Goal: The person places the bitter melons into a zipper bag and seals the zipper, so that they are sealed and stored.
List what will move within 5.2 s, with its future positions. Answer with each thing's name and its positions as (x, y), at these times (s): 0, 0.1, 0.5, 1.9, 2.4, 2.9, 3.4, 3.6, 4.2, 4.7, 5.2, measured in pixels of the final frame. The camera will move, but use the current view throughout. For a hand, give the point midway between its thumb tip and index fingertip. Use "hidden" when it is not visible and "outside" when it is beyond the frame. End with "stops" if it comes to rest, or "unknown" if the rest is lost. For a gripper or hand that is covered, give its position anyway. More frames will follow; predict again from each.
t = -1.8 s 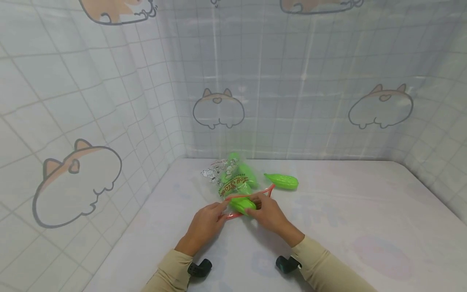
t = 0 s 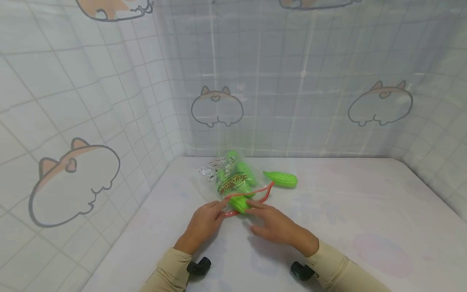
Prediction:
green bitter melon: (239, 203) (239, 202) (237, 200) (236, 199) (235, 196) (234, 194) (233, 193) stops
right hand: (238, 221) (237, 221) (234, 220) (233, 225) (230, 221) (226, 219) (224, 219) (223, 218) (223, 218) (240, 211) (260, 198)

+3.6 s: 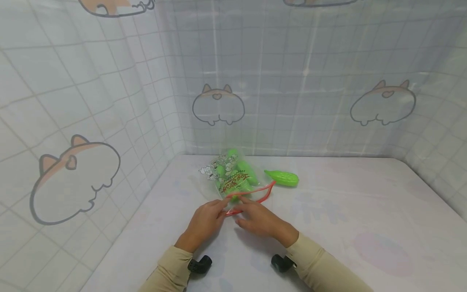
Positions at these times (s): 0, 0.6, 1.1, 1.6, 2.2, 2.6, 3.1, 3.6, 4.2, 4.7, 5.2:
right hand: (224, 217) (224, 217) (240, 210) (261, 197) (281, 193) (290, 188) (295, 183) (291, 178) (285, 175) stops

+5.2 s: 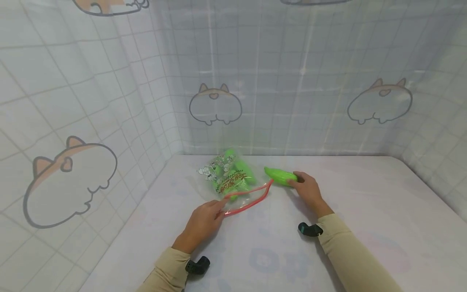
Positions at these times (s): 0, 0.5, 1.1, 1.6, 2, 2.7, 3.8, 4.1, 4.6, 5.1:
green bitter melon: (282, 177) (283, 175) (285, 173) (291, 173) (294, 175) (283, 188) (271, 204) (271, 205) (270, 202) (267, 202)
right hand: (283, 177) (285, 177) (286, 178) (292, 179) (290, 179) (280, 194) (268, 208) (267, 207) (265, 204) (262, 203)

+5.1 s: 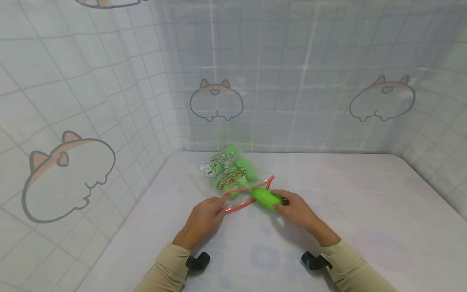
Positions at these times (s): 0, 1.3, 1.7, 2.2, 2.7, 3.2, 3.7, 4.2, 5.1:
green bitter melon: (268, 200) (250, 201) (250, 203) (249, 202) (247, 200) (247, 195) (248, 191) stops
right hand: (263, 200) (243, 204) (244, 205) (244, 204) (242, 201) (242, 198) (245, 195) (247, 194) (250, 196)

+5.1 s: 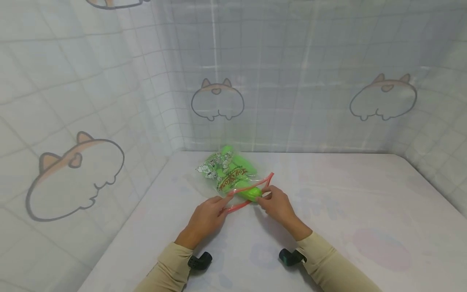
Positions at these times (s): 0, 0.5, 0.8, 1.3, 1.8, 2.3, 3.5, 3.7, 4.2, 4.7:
right hand: (250, 197) (249, 195) (255, 194) (255, 190) (254, 190) (254, 189) (244, 203) (243, 203) (240, 205) (239, 207)

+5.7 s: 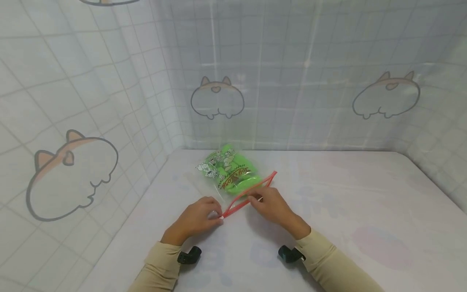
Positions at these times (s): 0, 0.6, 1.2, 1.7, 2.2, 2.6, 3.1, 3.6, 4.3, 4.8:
left hand: (211, 223) (209, 219) (209, 217) (210, 213) (210, 212) (209, 212) (209, 213) (207, 210) stops
right hand: (238, 199) (221, 207) (224, 209) (220, 212) (220, 210) (219, 211) (219, 209) (218, 209) (209, 208) (210, 208)

